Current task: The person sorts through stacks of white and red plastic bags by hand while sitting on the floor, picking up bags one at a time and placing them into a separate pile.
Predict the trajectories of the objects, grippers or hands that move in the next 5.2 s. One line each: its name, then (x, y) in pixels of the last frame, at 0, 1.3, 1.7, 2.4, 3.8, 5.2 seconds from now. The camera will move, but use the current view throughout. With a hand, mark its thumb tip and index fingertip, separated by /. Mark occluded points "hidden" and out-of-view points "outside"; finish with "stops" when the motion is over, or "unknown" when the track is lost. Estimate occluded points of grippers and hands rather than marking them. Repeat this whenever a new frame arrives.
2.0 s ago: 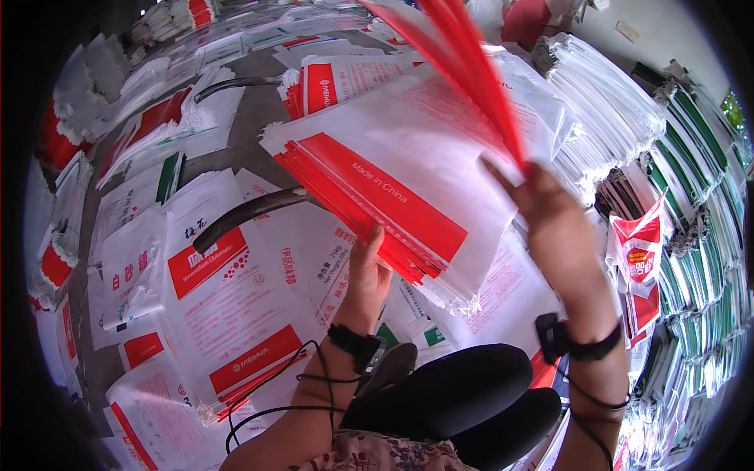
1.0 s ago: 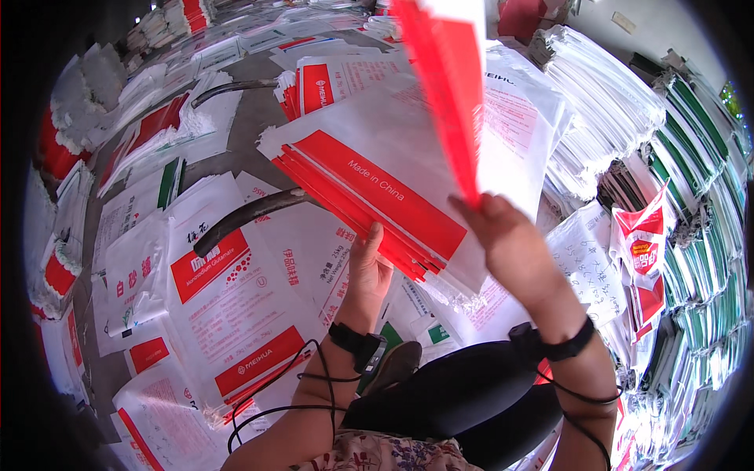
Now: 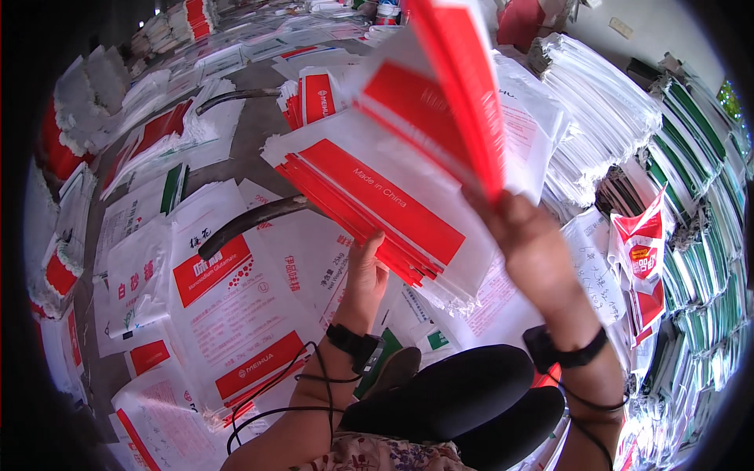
bunch of white and red plastic bags: (465, 118) (498, 98) (457, 160) (509, 114) (636, 326) (567, 397)
left hand: (382, 230)/(380, 214) (382, 230)/(382, 212) (387, 230)/(386, 212) (339, 167)/(333, 152) (552, 254)/(548, 234) (476, 314)/(482, 296)
right hand: (511, 225)/(476, 189) (546, 168)/(522, 122) (424, 253)/(425, 233) (519, 152)/(506, 89) unknown

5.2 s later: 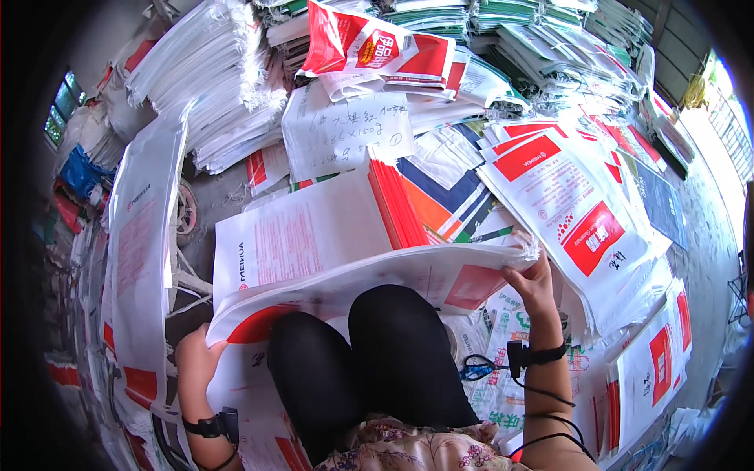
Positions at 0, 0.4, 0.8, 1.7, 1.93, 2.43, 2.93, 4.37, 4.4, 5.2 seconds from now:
bunch of white and red plastic bags: (365, 273) (354, 276) (348, 271) (323, 274) (337, 285) (308, 294) (280, 243) (311, 248) stops
left hand: (224, 346)/(214, 332) (229, 343)/(211, 311) (490, 300)/(509, 260) (418, 262)/(422, 250) (268, 305)/(259, 285) (216, 369)/(207, 368) (169, 253)/(160, 249) (296, 315)/(302, 312) (290, 312)/(296, 309) (268, 322)/(274, 321)
right hand: (502, 268)/(512, 234) (489, 274)/(499, 236) (468, 296)/(480, 257) (483, 283)/(488, 266) (488, 269)/(490, 252) (481, 268)/(484, 253) (448, 219)/(448, 205) (400, 169)/(406, 176) (410, 173)/(415, 178) (409, 216)/(416, 205)

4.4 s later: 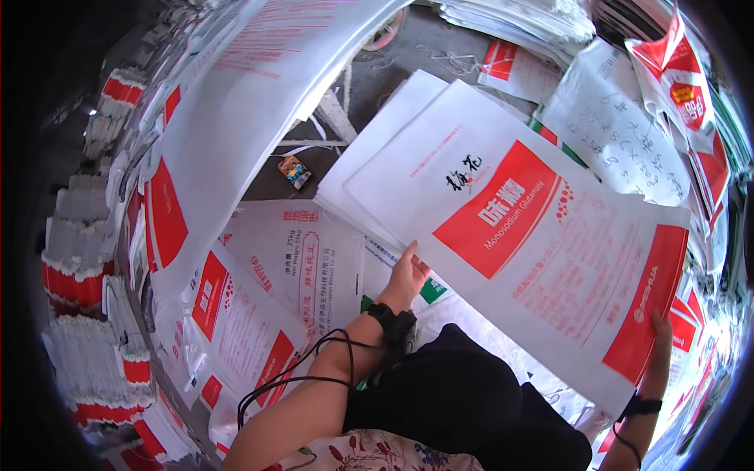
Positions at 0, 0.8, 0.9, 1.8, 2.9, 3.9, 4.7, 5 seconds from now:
bunch of white and red plastic bags: (524, 233) (513, 215) (512, 210) (523, 222) (510, 213) (491, 220) stops
single white and red plastic bag: (239, 324) (239, 324) (239, 324) (239, 324) (239, 324) (239, 324) (228, 329) (219, 338)
left hand: (424, 243)/(431, 242) (388, 221)/(393, 222) (379, 221)/(380, 218) (378, 216)/(379, 216) (386, 229)/(388, 230) (328, 301)/(329, 297) (293, 350)/(293, 341) (275, 343)/(277, 336)
right hand: (663, 311)/(655, 304) (604, 295)/(615, 288) (597, 298)/(612, 289) (584, 315)/(612, 292) (581, 320)/(607, 301) (615, 306)/(623, 292) (623, 299)/(617, 265) (548, 338)/(538, 311)

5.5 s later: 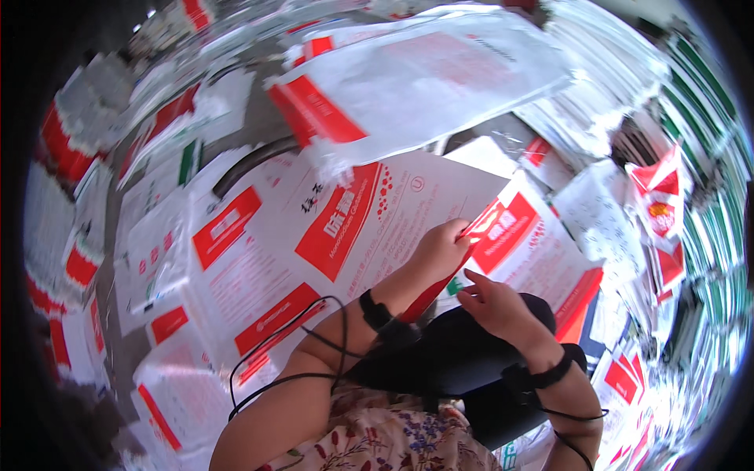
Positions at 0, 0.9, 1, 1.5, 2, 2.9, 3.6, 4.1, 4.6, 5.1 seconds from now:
single white and red plastic bag: (371, 230) (504, 228) (507, 227) (546, 254) (604, 230) (602, 280) (581, 291) (600, 279) (569, 275) (524, 245)
left hand: (468, 238)/(467, 227) (466, 250)/(468, 244) (440, 281)/(446, 260) (436, 289)/(443, 280) (522, 131)/(509, 127) (486, 285)/(474, 288) (508, 269)/(506, 278) (508, 306)/(501, 331) (478, 248)/(478, 251) (435, 238)/(433, 242)
right hand: (464, 295)/(468, 275) (586, 247)/(586, 237) (598, 254)/(604, 240) (635, 247)/(631, 228) (660, 287)/(661, 286) (621, 350)/(615, 348) (603, 397)/(600, 395) (636, 387)/(635, 385) (605, 380)/(609, 375) (562, 316)/(576, 306)

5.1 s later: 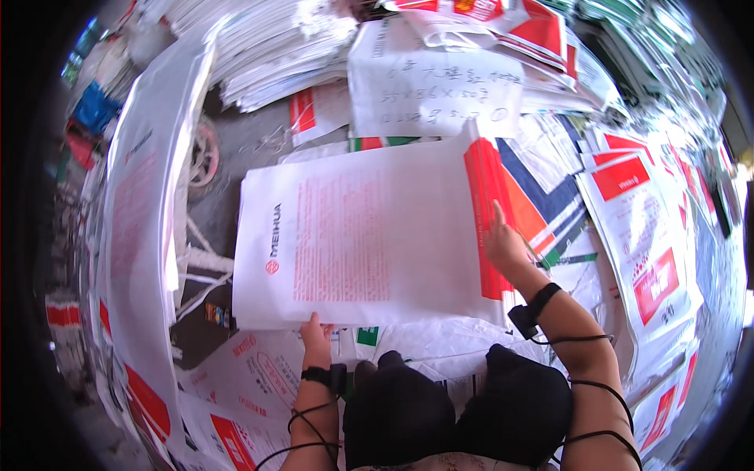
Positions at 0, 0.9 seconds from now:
single white and red plastic bag: (371, 235) (387, 232)
right hand: (495, 237)/(499, 206) (500, 298)/(500, 272)

